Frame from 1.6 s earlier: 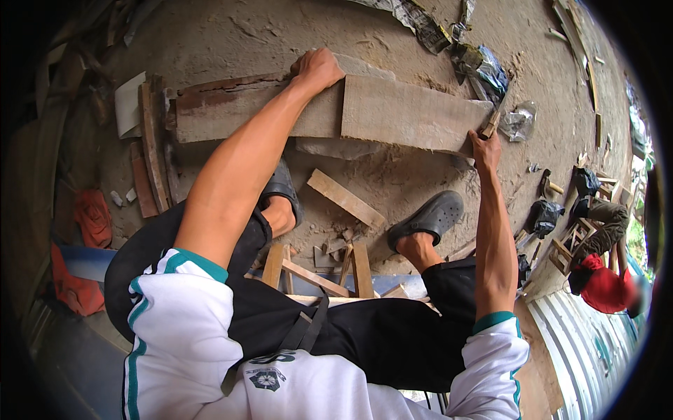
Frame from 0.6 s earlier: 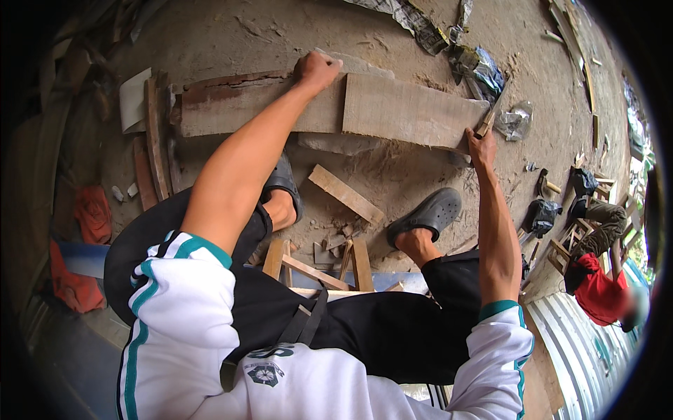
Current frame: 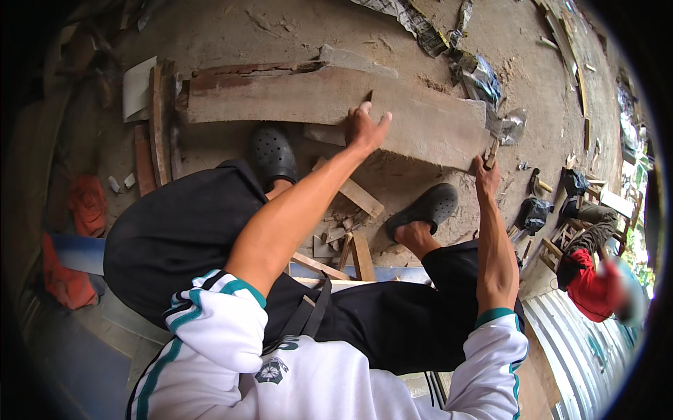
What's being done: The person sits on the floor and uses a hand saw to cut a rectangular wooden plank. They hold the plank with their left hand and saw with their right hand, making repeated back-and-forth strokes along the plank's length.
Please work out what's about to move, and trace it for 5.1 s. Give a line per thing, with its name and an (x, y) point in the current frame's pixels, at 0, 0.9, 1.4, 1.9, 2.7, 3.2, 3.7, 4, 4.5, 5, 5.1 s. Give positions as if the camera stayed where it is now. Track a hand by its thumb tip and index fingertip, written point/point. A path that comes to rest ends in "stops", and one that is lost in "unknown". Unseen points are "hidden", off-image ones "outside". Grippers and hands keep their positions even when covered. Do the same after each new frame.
hand saw with wooden handle: (495, 141) (543, 236) (549, 237) (476, 140) (460, 144) (517, 173) (569, 192) (573, 210) (561, 218) (546, 205) (545, 204)
long wooden plank with ragged edge: (331, 97) (344, 96) (343, 95) (341, 95) (344, 95) (357, 102) (369, 99) (423, 104) (407, 117) (400, 112) (400, 113)
short rectangular wooden board: (431, 126) (506, 225) (526, 264) stops
left hand: (390, 117)/(368, 106) (337, 77)/(331, 56) (345, 71)/(335, 61) (344, 75)/(329, 58) (306, 126)/(329, 69) (308, 131)/(333, 76) (333, 131)/(359, 81) (393, 138)/(420, 93) (382, 141)/(407, 108) (366, 135)/(388, 101) (366, 135)/(388, 101)
right hand: (476, 156)/(484, 162) (528, 245)/(531, 245) (541, 247)/(540, 250) (445, 188)/(458, 182) (432, 185)/(444, 180) (498, 214)/(507, 208) (555, 205)/(546, 208) (561, 222)/(550, 227) (546, 242)/(543, 245) (532, 236)/(530, 242) (530, 237)/(529, 241)

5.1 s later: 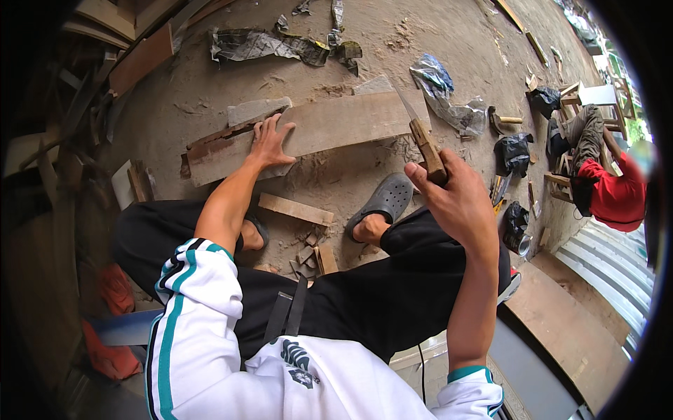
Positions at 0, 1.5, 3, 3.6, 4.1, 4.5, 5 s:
hand saw with wooden handle: (415, 124) (320, 159) (327, 161) (324, 146) stops
left hand: (291, 160)/(294, 125) (300, 151)/(296, 135) (305, 112)/(297, 111) (303, 113)/(293, 95) (314, 141)/(306, 108) (307, 130)/(299, 103) (304, 117)/(300, 102)
right hand: (411, 167)/(432, 173) (326, 192)/(340, 191) (327, 208)/(337, 217) (332, 185)/(337, 197) stops

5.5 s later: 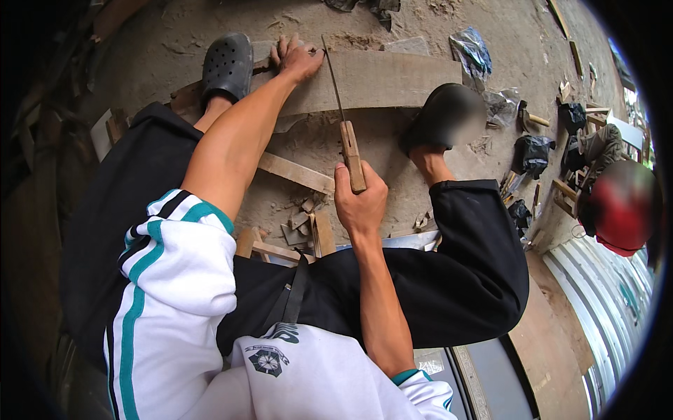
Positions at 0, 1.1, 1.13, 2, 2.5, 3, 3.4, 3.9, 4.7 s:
hand saw with wooden handle: (342, 113) (338, 107) (338, 106) (338, 104) (337, 88) (336, 87) (338, 92) (338, 115) (339, 106)
right hand: (341, 165)/(347, 178) (338, 157)/(341, 169) (337, 158)/(339, 170) (340, 156)/(342, 166) (337, 139)/(343, 154) (334, 135)/(339, 148) (341, 143)/(345, 157) (342, 167)/(345, 180) (343, 162)/(346, 174)

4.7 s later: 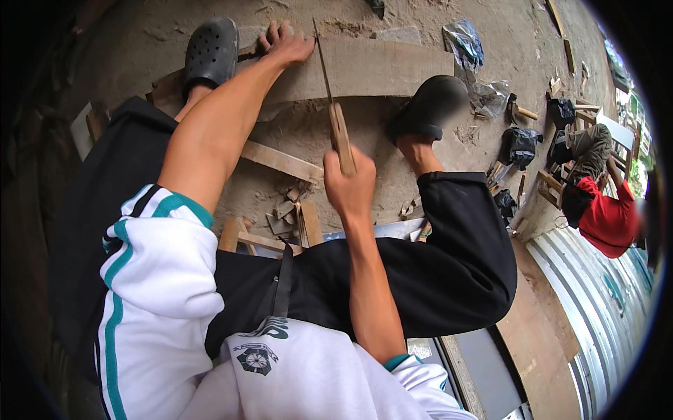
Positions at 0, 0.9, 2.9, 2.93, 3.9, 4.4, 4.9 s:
left hand: (310, 41)/(298, 32) (308, 45)/(298, 29) (293, 97)/(291, 51) (293, 98)/(291, 51) (293, 99)/(291, 51) (303, 61)/(298, 44) (307, 40)/(303, 37)

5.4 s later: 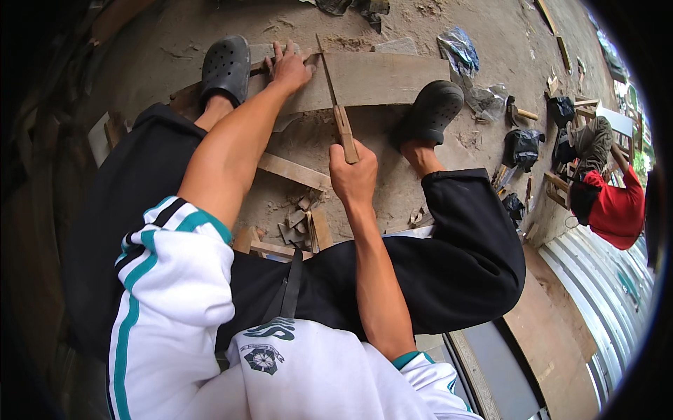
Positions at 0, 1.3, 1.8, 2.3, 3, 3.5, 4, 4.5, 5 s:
hand saw with wooden handle: (334, 99) (334, 109) (331, 91) (334, 100) (332, 93) (331, 115) (331, 97) (337, 109) (333, 111)
left hand: (312, 70)/(306, 52) (313, 56)/(307, 56) (316, 57)/(310, 56) (318, 56)/(313, 54) (310, 91)/(300, 60) (303, 105)/(299, 65) stops

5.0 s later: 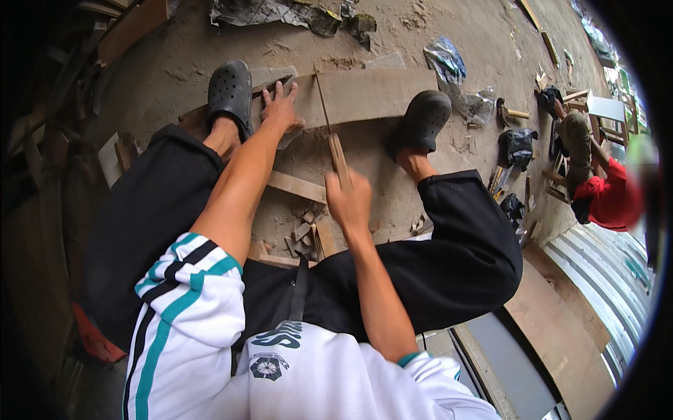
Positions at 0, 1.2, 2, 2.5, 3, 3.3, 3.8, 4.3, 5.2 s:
hand saw with wooden handle: (329, 126) (327, 106) (329, 148) (326, 107) (329, 141) (322, 106) (325, 103) (319, 99) (332, 123)
right hand: (332, 170)/(333, 181) (334, 161)/(337, 173) (333, 189)/(335, 196) (334, 159)/(335, 166) (337, 183)/(337, 190) (329, 147)/(335, 158) (326, 139)/(332, 145) (310, 130)/(327, 142) (339, 162)/(344, 177)

